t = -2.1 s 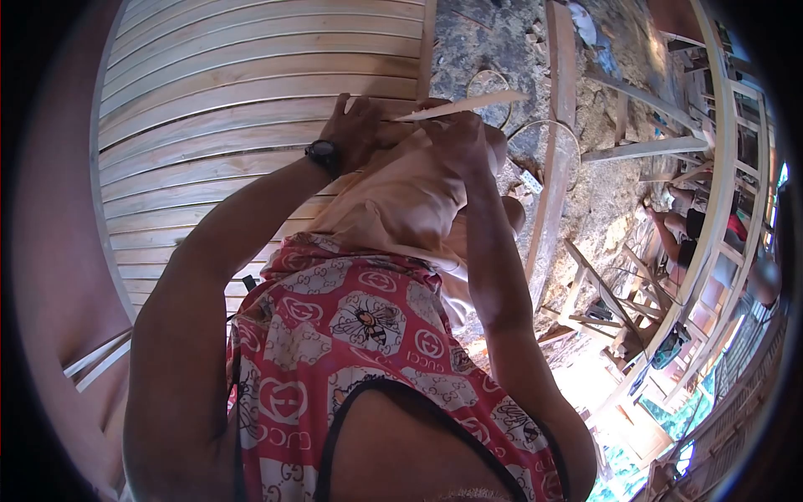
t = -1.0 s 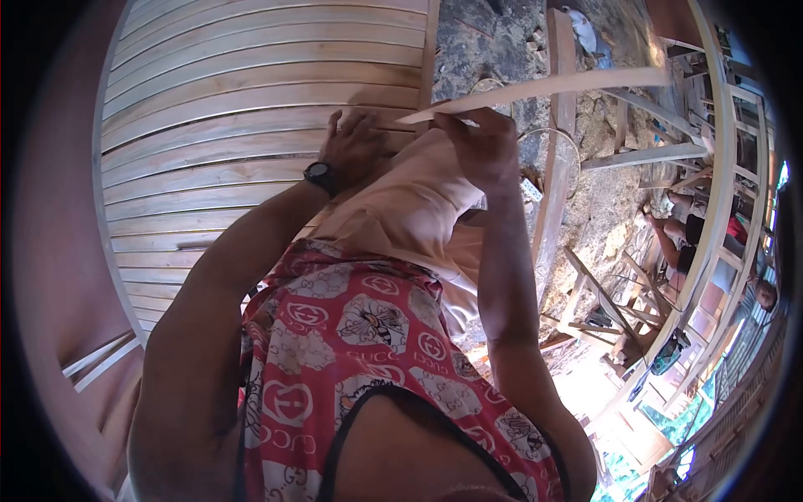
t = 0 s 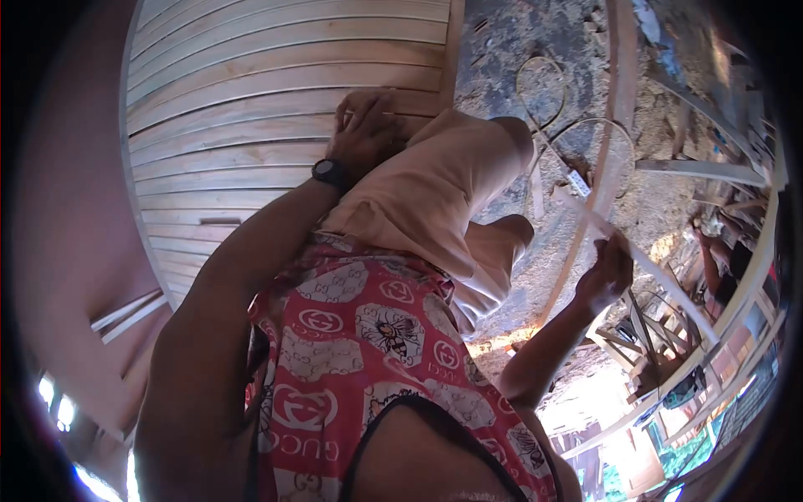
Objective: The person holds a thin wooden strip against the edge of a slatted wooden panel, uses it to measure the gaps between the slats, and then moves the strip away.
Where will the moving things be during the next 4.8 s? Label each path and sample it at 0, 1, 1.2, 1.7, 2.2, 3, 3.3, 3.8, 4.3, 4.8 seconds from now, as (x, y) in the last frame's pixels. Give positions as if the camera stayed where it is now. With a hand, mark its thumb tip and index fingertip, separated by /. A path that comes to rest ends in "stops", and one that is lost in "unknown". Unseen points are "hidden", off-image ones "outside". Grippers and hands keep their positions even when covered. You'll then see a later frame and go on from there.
thin wooden strip: (640, 257) (572, 130) (517, 117) (478, 106) (468, 106) (458, 104) (461, 103) (469, 100) (474, 78) (456, 79)
left hand: (398, 147)/(399, 123) (399, 164)/(406, 123) (402, 162)/(403, 128) (403, 160)/(399, 130) stops
right hand: (615, 239)/(614, 230) (473, 159)/(471, 148) (447, 158)/(446, 152) (418, 152)/(417, 146) (418, 149)/(417, 143) (417, 146)/(417, 138) (416, 146)/(419, 138) (416, 149)/(418, 136) (422, 160)/(424, 125) (425, 164)/(430, 132)

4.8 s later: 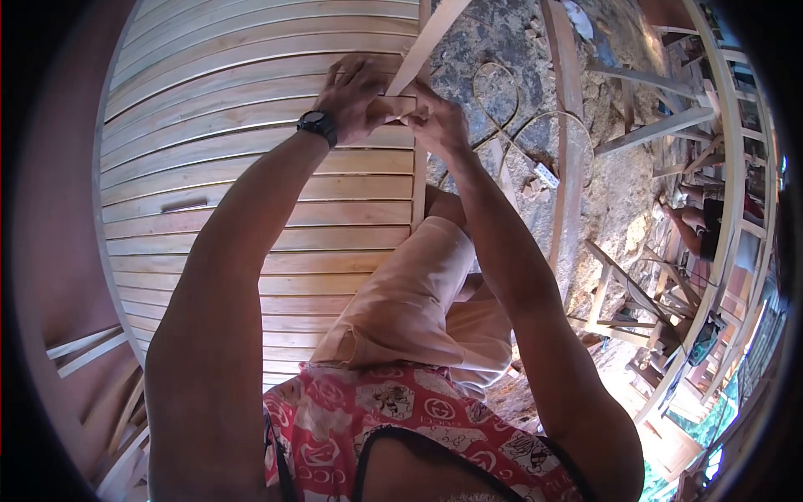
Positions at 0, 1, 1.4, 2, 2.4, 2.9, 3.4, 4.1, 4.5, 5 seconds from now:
thin wooden strip: (433, 34) outside (557, 16) (536, 57) (530, 52) (525, 50) (530, 53) (541, 62) (503, 76) (465, 64)
left hand: (385, 114)/(384, 82) (387, 115)/(383, 80) (387, 118)/(383, 81) (388, 119)/(384, 81) (387, 120)/(383, 83) (385, 121)/(386, 80) (386, 121)/(387, 79) (384, 116)/(383, 81) (375, 144)/(370, 109) (376, 142)/(370, 119)
right hand: (408, 119)/(411, 88) (444, 25)/(442, 21) (464, 37)/(463, 32) (510, 48)/(507, 50) (491, 46)/(489, 45) (485, 49)/(484, 49) (490, 51)/(487, 51) (464, 77)/(466, 76) (433, 106)/(432, 103) (412, 106)/(414, 101)

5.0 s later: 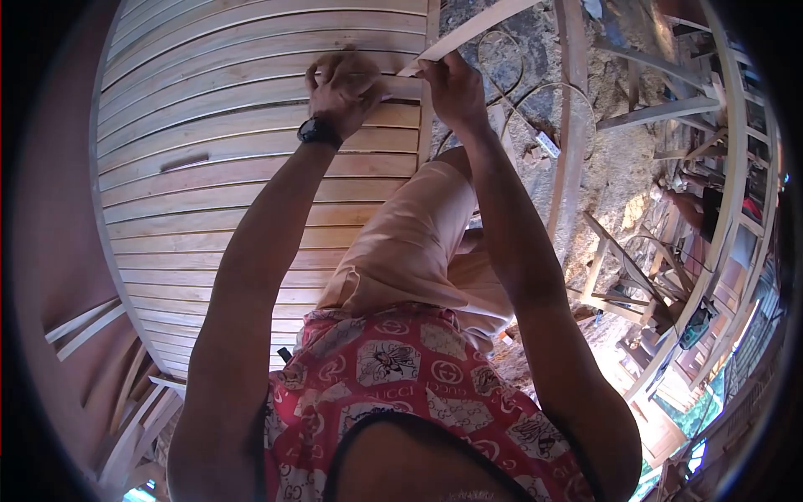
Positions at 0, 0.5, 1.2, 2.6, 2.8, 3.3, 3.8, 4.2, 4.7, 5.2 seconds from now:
thin wooden strip: (477, 25) (490, 20) (479, 14) (496, 58) (494, 57) (512, 46) (479, 86) (480, 88) (477, 87) (485, 115)
left hand: (383, 97)/(379, 74) (384, 94)/(378, 76) (389, 115)/(379, 90) (389, 120)/(382, 93) (390, 121)/(384, 102) (389, 145)/(382, 108) (388, 143)/(383, 108) (389, 143)/(381, 111) (389, 148)/(380, 124) (389, 173)/(381, 128)
right hand: (423, 61)/(425, 57) (423, 68)/(425, 53) (441, 49)/(440, 45) (433, 94)/(430, 83) (435, 91)/(434, 83) (444, 97)/(441, 91) (420, 119)/(415, 113) (420, 122)/(416, 114) (415, 120)/(417, 112) (421, 145)/(420, 141)

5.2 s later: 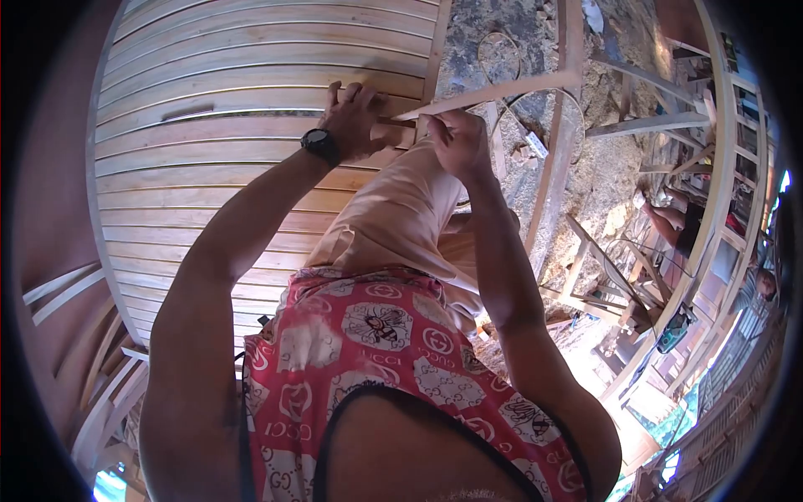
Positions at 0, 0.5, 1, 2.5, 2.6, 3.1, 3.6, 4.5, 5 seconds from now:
thin wooden strip: (487, 93) (478, 105) (480, 105) (461, 136) (460, 134) (461, 134) (458, 134) (464, 162) (454, 182)
left hand: (389, 143)/(385, 101) (388, 138)/(389, 114) (391, 137)/(395, 130) (377, 159)/(383, 151) (377, 160)/(384, 152) (377, 157)/(383, 152) (377, 155)/(383, 151) (365, 186)/(374, 156) (366, 182)/(372, 161)
right hand: (425, 114)/(424, 111) (421, 120)/(419, 115) (422, 124)/(423, 115) (417, 148)/(415, 144) (417, 150)/(415, 145) (428, 150)/(427, 134) (415, 156)/(417, 142) (411, 176)/(410, 167) (409, 178)/(406, 170)

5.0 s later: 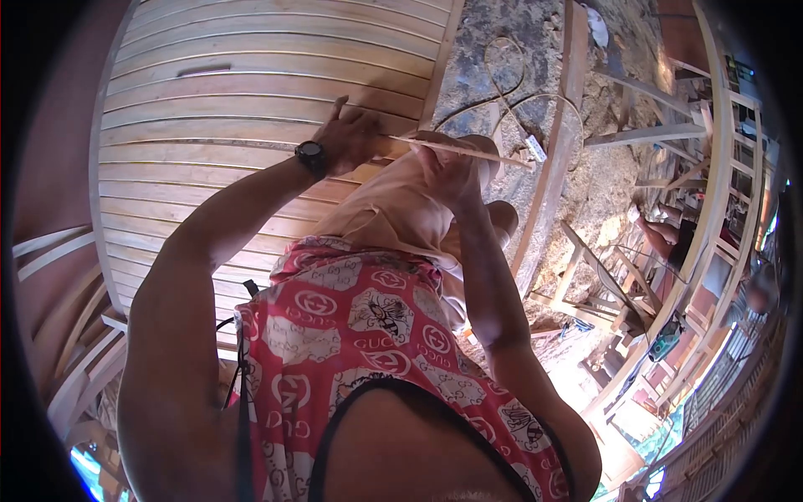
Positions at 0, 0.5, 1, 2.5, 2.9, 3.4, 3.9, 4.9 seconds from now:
thin wooden strip: (460, 151) (460, 150) (489, 134) (438, 178) (529, 215) (557, 164) (541, 186) (436, 180)
left hand: (371, 154)/(379, 135) (374, 155)/(383, 144) (368, 174)/(374, 155) (373, 181)/(377, 158) (362, 185)/(371, 164) (359, 196)/(363, 175) (350, 191)/(363, 171) (360, 198)/(372, 168)
right hand: (417, 143)/(415, 136) (416, 147)/(418, 136) (423, 146)/(423, 136) (412, 174)/(409, 162) (447, 177)/(447, 167) (517, 148)/(517, 135) (503, 185)/(503, 174) (406, 202)/(404, 195)

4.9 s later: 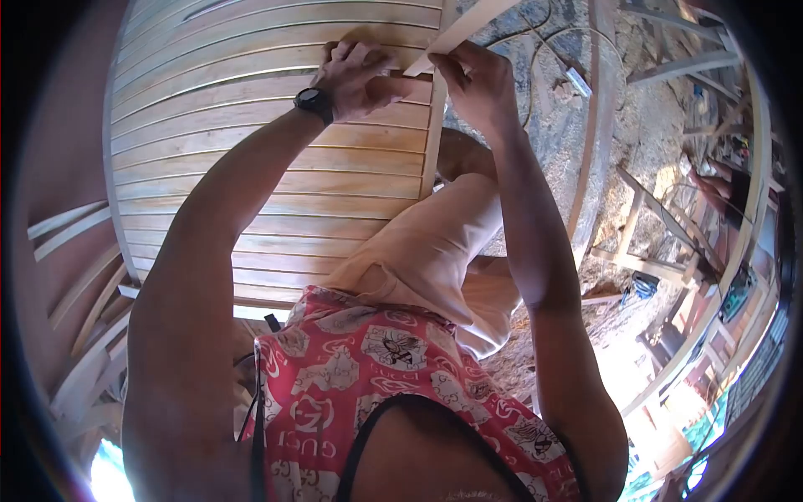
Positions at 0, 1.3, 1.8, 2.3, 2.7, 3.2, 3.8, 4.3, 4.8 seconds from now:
thin wooden strip: (467, 25) (460, 14) (471, 37) (476, 47) (476, 45) (490, 44) (472, 87) stops
left hand: (386, 96)/(395, 58) (398, 91)/(390, 80) (393, 119)/(393, 82) (389, 113)/(392, 84) (392, 112)/(396, 84) (392, 123)/(393, 102) (390, 144)/(392, 110) (389, 140)/(386, 106) (392, 140)/(383, 122)
right hand: (435, 56)/(432, 48) (433, 52)/(440, 49) (436, 79)/(437, 74) (432, 84)/(435, 78) (434, 84)/(434, 74) (449, 80)/(449, 74) (427, 118)/(428, 111) stops

